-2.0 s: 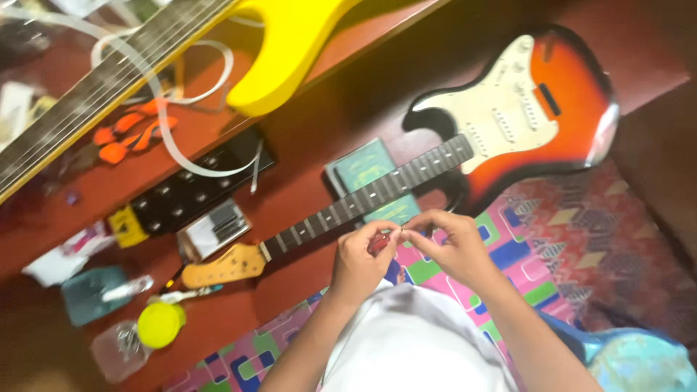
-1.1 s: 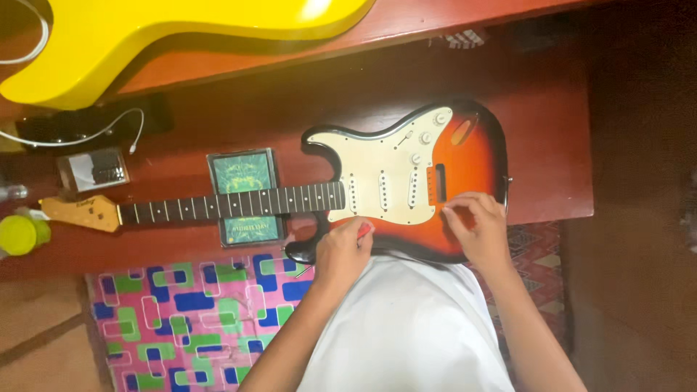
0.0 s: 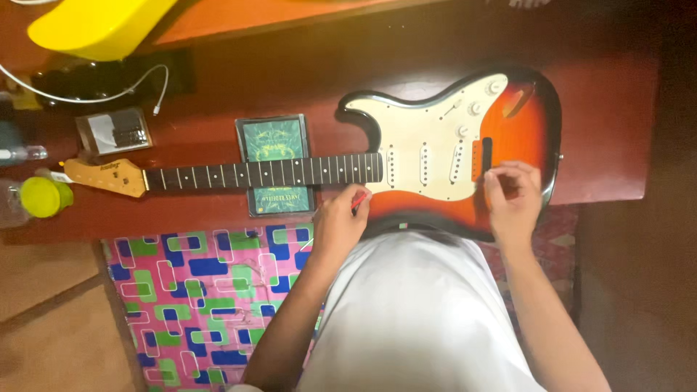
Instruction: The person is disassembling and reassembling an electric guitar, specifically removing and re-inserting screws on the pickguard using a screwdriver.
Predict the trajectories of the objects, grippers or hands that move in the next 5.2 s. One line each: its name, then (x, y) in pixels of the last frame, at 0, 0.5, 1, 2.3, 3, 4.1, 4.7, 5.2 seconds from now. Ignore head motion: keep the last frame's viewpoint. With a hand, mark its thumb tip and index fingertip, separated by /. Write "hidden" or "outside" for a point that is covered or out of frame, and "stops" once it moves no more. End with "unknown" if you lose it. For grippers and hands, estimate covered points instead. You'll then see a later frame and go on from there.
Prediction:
red-handled screwdriver: (356, 203) (380, 198) (385, 202) (504, 215) (503, 217) (495, 220) (485, 213) (484, 210)
small silver screw: (486, 174) (448, 202) (448, 202) (449, 203) (449, 206) hidden hidden hidden
left hand: (368, 203)/(369, 200) (387, 200)/(390, 196) (397, 198)/(402, 198) (446, 208)/(445, 203) (446, 207)/(447, 206) (503, 229)/(508, 214) (497, 222)/(507, 208) (496, 221)/(503, 206)
right hand: (484, 179)/(489, 178) (447, 207)/(453, 203) (454, 207)/(455, 206) (498, 214)/(489, 215) (496, 212)/(490, 215) (481, 226)/(489, 223) (482, 214)/(488, 210) (472, 210)/(482, 206)

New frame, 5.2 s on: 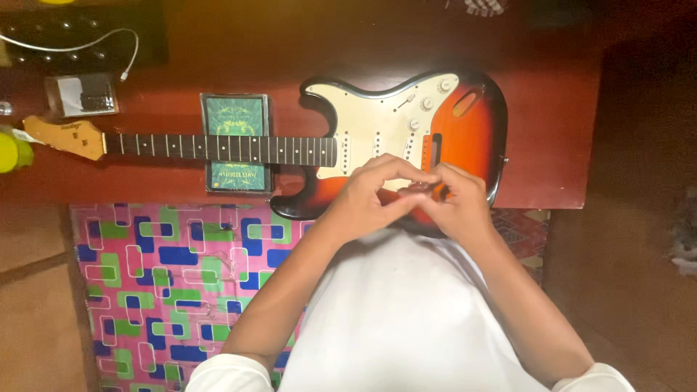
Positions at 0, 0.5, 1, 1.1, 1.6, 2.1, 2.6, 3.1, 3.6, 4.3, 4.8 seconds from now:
red-handled screwdriver: (419, 188) (416, 199) (418, 199) (424, 208) (420, 212) (340, 153) (153, 202) (44, 231) outside outside outside
left hand: (423, 195)/(430, 180) (431, 213)/(433, 192) (431, 210)/(432, 185) (428, 211)/(426, 194) (421, 210)/(423, 204) (342, 165)/(354, 146) (143, 205)/(165, 192) (55, 233)/(56, 221) outside outside outside
right hand: (414, 192)/(422, 189) (404, 211)/(423, 201) (409, 208)/(421, 200) (412, 207)/(421, 199) (416, 213)/(424, 217) (417, 183)/(413, 177) (338, 196)/(345, 203) (118, 218)/(129, 212) outside outside outside

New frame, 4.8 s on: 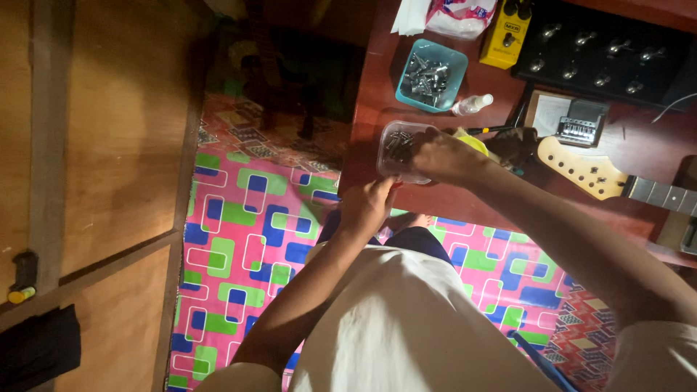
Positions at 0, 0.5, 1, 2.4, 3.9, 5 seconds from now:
left hand: (395, 190)/(396, 183) (396, 189)/(396, 184) (395, 187)/(395, 183) (385, 178)/(387, 164) (385, 177)/(383, 178) (381, 181)/(383, 172)
right hand: (420, 159)/(424, 164) (414, 151)/(418, 162) (426, 153)/(427, 160) (415, 162)/(413, 153) (425, 141)/(429, 145) (430, 149)/(427, 162)

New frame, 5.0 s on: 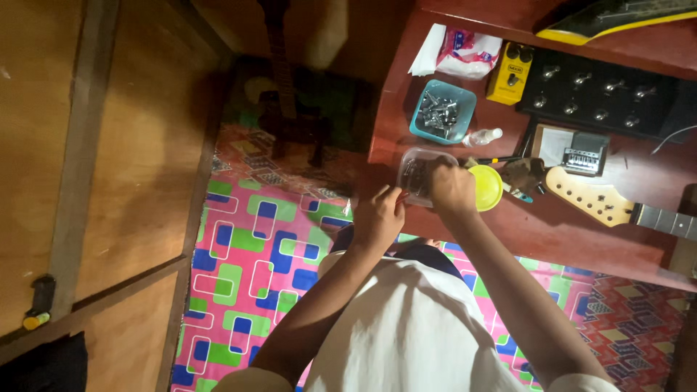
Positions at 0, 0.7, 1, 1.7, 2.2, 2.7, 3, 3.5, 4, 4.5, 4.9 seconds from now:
red-handled screwdriver: (396, 199) (399, 196) (400, 194) (515, 255) (605, 258) (624, 252) (629, 251) outside outside outside outside
left hand: (398, 204)/(401, 196) (400, 202)/(401, 193) (400, 203)/(401, 196) (516, 253)/(525, 245) (610, 264)/(614, 256) (630, 253)/(635, 249) (640, 252)/(639, 239) outside outside outside outside
right hand: (444, 175)/(441, 186) (430, 171)/(429, 181) (430, 187)/(429, 181) (610, 261)/(616, 257) (645, 250)/(641, 243) (647, 248)/(646, 245) (657, 255)/(668, 251) outside outside outside outside

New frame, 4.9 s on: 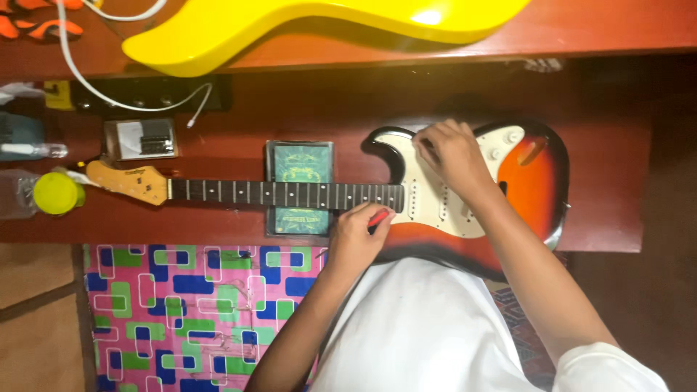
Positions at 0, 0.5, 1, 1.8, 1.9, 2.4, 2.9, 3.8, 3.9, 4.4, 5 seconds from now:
red-handled screwdriver: (377, 218) (374, 207) (400, 178) (463, 150) (463, 149) (463, 151) (461, 152) (441, 137) (444, 139) (446, 129) (455, 126)
left hand: (387, 218)/(390, 213) (385, 207)/(389, 202) (411, 176)/(419, 150) (411, 151)/(415, 145) (411, 149)/(416, 145) (411, 149)/(415, 146) (412, 149)/(414, 146) (448, 149)/(458, 129) (451, 152)/(451, 129) (456, 134)/(456, 118) (457, 133)/(459, 109)
right hand: (419, 146)/(419, 142) (419, 150)/(416, 147) (440, 178)/(427, 154) (457, 149)/(454, 145) (457, 149)/(455, 145) (462, 150)/(460, 146) (460, 152)/(458, 150) (445, 145)/(441, 148) (444, 142)/(452, 148) (437, 136)/(457, 135) (443, 134)/(439, 131)

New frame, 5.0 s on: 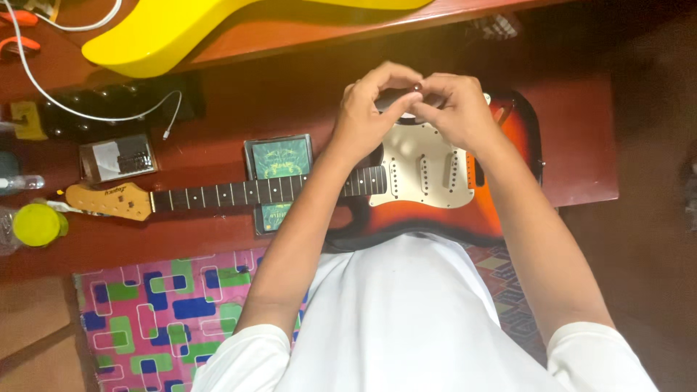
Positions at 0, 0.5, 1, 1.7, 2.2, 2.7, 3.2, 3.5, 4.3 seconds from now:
red-handled screwdriver: (417, 91) (411, 90) (410, 101) (422, 100) (319, 197) (185, 241) (180, 245) (149, 263) (366, 223)
small silver screw: hidden hidden hidden hidden hidden hidden hidden (175, 256) (412, 227)
left hand: (419, 96)/(416, 72) (418, 92)/(417, 81) (419, 103)/(414, 91) (422, 104)/(429, 92) (326, 195)/(338, 183) (191, 238)/(191, 230) (188, 241)/(189, 232) (169, 253)/(178, 246) (412, 230)/(412, 217)
right hand: (408, 103)/(404, 102) (406, 97)/(415, 98) (407, 109)/(414, 106) (419, 110)/(436, 109) (360, 216)/(355, 210) (214, 235)/(209, 231) (228, 224)/(225, 222) (177, 260)/(174, 253) (410, 237)/(415, 226)

